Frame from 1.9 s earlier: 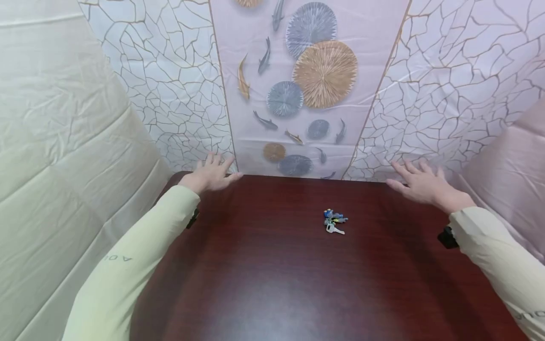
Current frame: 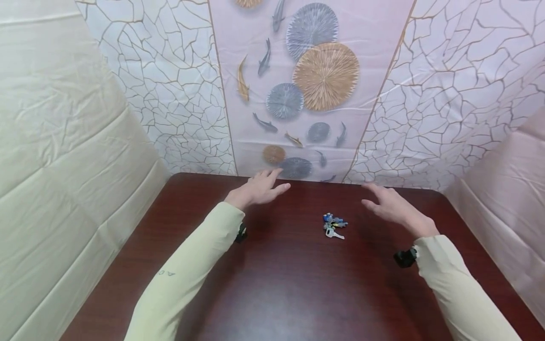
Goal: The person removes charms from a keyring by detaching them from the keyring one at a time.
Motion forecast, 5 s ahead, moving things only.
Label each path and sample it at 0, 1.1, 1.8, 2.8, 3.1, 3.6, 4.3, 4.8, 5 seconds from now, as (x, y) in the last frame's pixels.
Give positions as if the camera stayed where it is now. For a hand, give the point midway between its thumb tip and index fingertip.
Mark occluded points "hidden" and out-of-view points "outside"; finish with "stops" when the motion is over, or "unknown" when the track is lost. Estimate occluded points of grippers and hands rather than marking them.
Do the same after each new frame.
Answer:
keyring with key and colorful charms: (332, 226) (332, 226) (331, 226) (330, 226) (329, 226) (327, 224) stops
left hand: (291, 177) (321, 207) (332, 226) (327, 225) (327, 221) (328, 212) (327, 205) (328, 210) (328, 210)
right hand: (366, 192) (346, 212) (338, 221) (339, 222) (338, 222) (336, 220) (328, 210) stops

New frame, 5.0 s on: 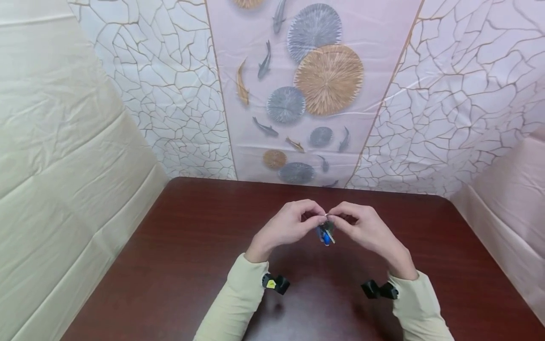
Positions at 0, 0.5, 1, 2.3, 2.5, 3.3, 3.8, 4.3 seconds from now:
small gray-blue figure charm: hidden hidden (326, 232) (338, 239) (334, 239) (336, 243) stops
right hand: (333, 219) (331, 226) (335, 222) (336, 224) (335, 224) (335, 227) (334, 229) (332, 232)

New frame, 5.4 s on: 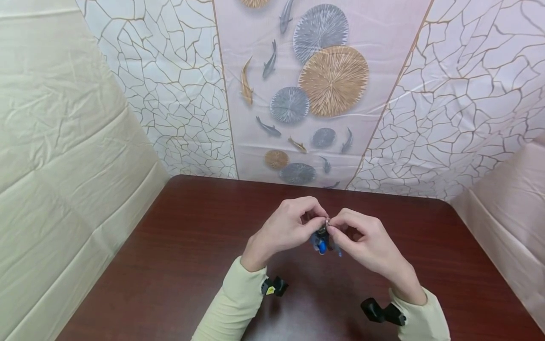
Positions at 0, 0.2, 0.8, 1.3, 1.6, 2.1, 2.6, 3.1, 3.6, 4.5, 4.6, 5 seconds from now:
keyring with key and colorful charms: (321, 239) (321, 237) (320, 237) (319, 238) (322, 239) (320, 237) (321, 240) (323, 240) (321, 238) (315, 233) stops
small gray-blue figure charm: (337, 250) (336, 249) (336, 252) (332, 250) (333, 251) (332, 250) (334, 251) (336, 252) (336, 253) (337, 252) (338, 251) (338, 239)

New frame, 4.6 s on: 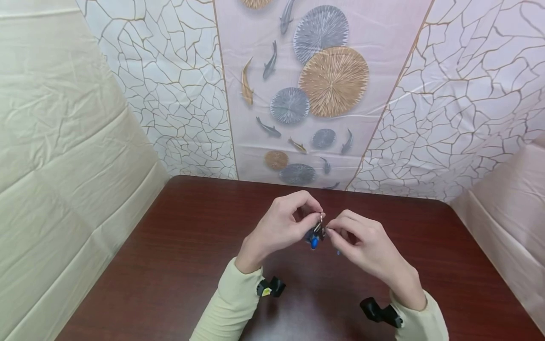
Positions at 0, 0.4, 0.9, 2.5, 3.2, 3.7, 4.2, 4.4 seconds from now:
small gray-blue figure charm: (338, 252) (339, 239) (351, 233) (368, 243) (367, 243) (367, 243) hidden hidden
right hand: (333, 232) (340, 226) (352, 219) (372, 233) (364, 223) (350, 220) (335, 221) (329, 222)

